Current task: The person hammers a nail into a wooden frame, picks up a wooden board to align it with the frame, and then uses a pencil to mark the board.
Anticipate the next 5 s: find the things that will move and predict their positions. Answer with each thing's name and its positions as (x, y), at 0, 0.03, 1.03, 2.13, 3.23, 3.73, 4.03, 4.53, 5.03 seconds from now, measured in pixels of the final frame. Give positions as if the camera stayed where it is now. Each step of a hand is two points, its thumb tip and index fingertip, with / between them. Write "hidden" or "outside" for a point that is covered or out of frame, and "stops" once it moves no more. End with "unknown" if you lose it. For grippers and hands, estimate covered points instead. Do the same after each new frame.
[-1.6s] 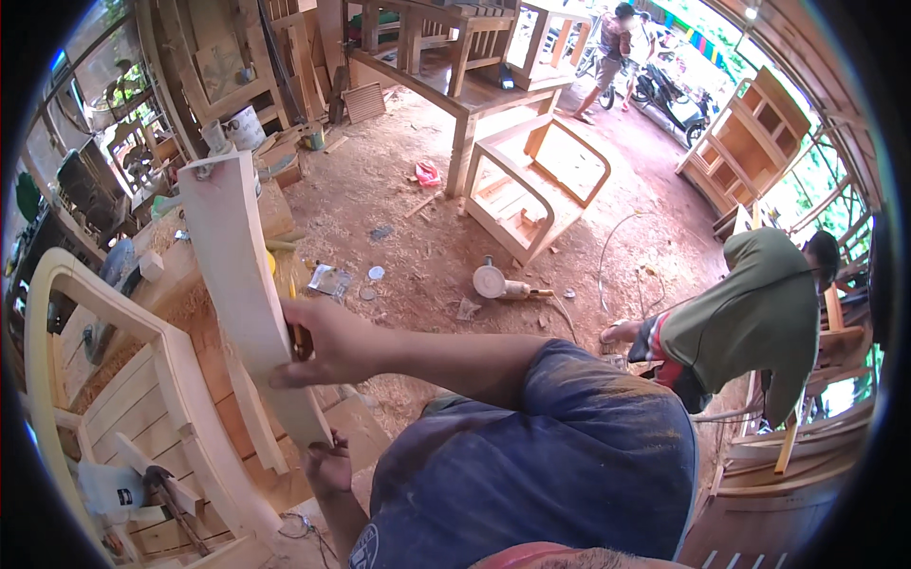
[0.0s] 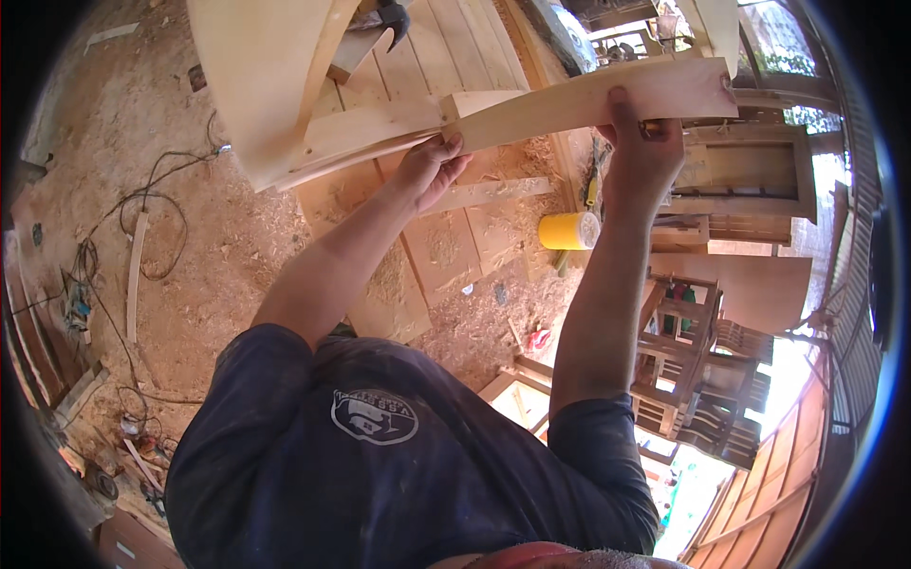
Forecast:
light wooden board with a knot: (576, 104) (577, 102) outside (563, 55) (580, 84) (584, 77) (592, 83) (599, 75) (519, 183)
yellow pencil: (648, 128) (648, 126) hidden (692, 99) (739, 99) (725, 99) (724, 109) (717, 106) (563, 131)
left hand: (460, 137)/(463, 135) (459, 136)/(462, 134) (449, 137)/(443, 96) (448, 139)/(447, 117) (515, 130)/(506, 81) (455, 143)/(447, 104) (460, 147)/(451, 104) (461, 145)/(450, 117) (519, 296)/(504, 262)
right hand: (615, 91)/(631, 88) (615, 90)/(631, 87) (580, 85)/(585, 82) (674, 89)/(699, 57) (698, 79)/(715, 50) (687, 80)/(702, 42) (689, 86)/(714, 45) (682, 91)/(704, 56) (533, 125)/(540, 116)

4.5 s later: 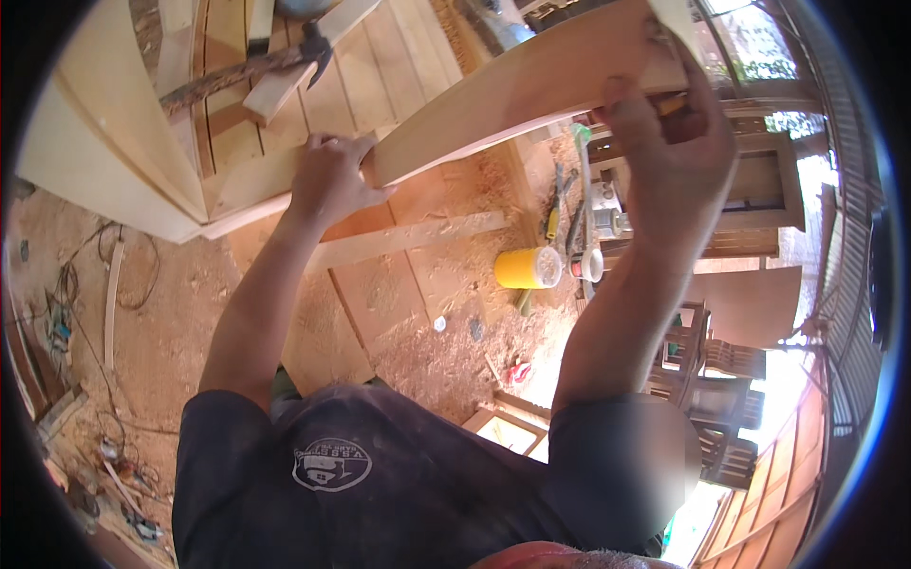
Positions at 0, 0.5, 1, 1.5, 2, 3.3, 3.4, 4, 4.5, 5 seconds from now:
light wooden board with a knot: (524, 90) (451, 225) (419, 267) (407, 280) (369, 175) (457, 225) (497, 183) (524, 120) (487, 106) (557, 82)
yellow pencil: (670, 104) (490, 163) (417, 186) (400, 187) (402, 191) (518, 199) (596, 187) (644, 148) (611, 112) (622, 115)
left hand: (389, 185)/(377, 155) (461, 347)/(448, 309) (456, 360)/(446, 335) (438, 373)/(440, 353) (420, 371)/(423, 350) (427, 333)/(412, 304) (421, 274)/(409, 239) (392, 192)/(387, 156) (385, 189)/(376, 145) (563, 131)/(561, 45)
right hand: (617, 90)/(648, 40) (451, 158)/(465, 147) (386, 193)/(404, 175) (380, 193)/(394, 181) (365, 198)/(383, 202) (477, 188)/(488, 189) (554, 156)/(560, 164) (601, 111)/(617, 104) (556, 80)/(574, 86) (561, 89)/(592, 82)

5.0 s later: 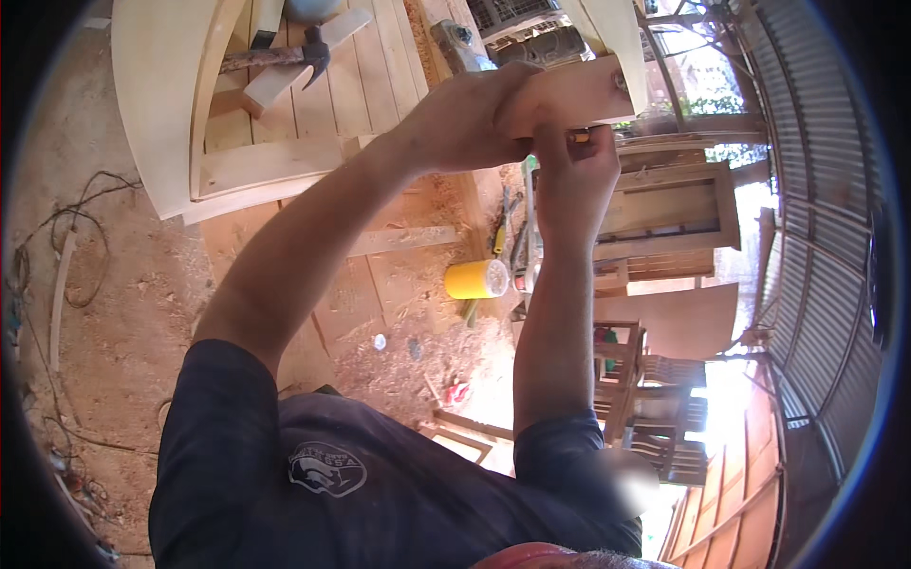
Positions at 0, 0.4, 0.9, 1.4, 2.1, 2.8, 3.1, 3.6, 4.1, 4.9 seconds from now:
light wooden board with a knot: (532, 108) (543, 101) (543, 106) (541, 106) (540, 104) (544, 105) (542, 104) (542, 104) (533, 94) (453, 95)
yellow pencil: (581, 137) (617, 116) (675, 87) (669, 80) (667, 77) (664, 77) (663, 77) (762, 138) (692, 261) (450, 380)
left hand: (532, 147)/(539, 79) (525, 138)/(536, 75) (533, 141)/(540, 82) (530, 142)/(540, 80) (530, 141)/(540, 82) (528, 142)/(540, 79) (527, 141)/(537, 82) (530, 144)/(538, 82) (528, 135)/(536, 81) (479, 114)/(480, 42)
right hand: (537, 113)/(558, 110) (767, 165)/(731, 106) (638, 78)/(625, 59) (630, 74)/(620, 55) (627, 74)/(617, 55) (626, 71)/(617, 56) (627, 73)/(618, 58) (736, 113)/(732, 96) (681, 244)/(678, 224) (443, 379)/(437, 372)

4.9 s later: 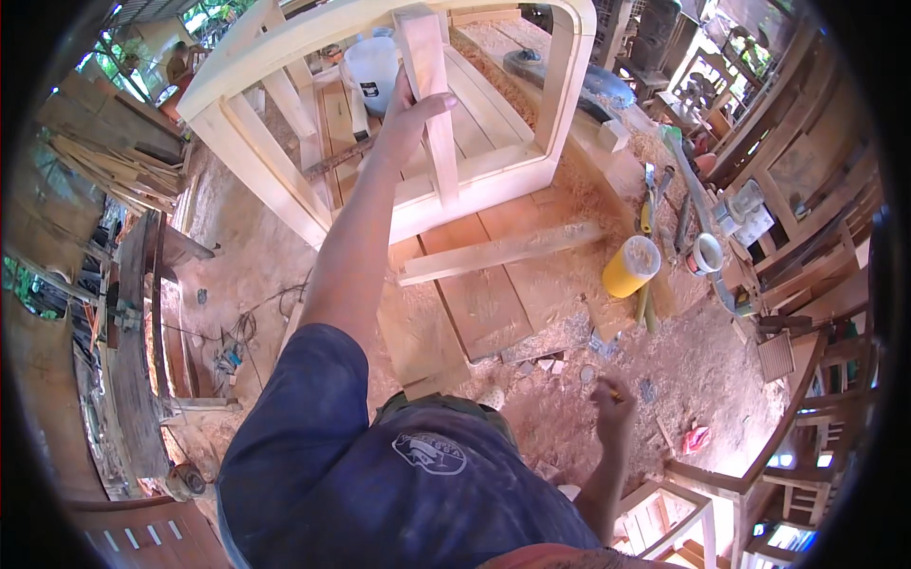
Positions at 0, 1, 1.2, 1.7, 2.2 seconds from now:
light wooden board with a knot: (434, 102) (453, 128) (443, 126) (434, 284) (245, 346)
yellow pencil: (611, 390) (524, 431) (532, 432) (551, 350) hidden
left hand: (450, 101)/(430, 60) (467, 86)/(454, 43) (465, 90)/(452, 57) (434, 323)/(452, 263) (255, 343)/(252, 321)
right hand: (600, 388)/(598, 381) (514, 425)/(517, 416) (522, 423)/(527, 416) (547, 334)/(547, 333) (270, 314)/(277, 316)

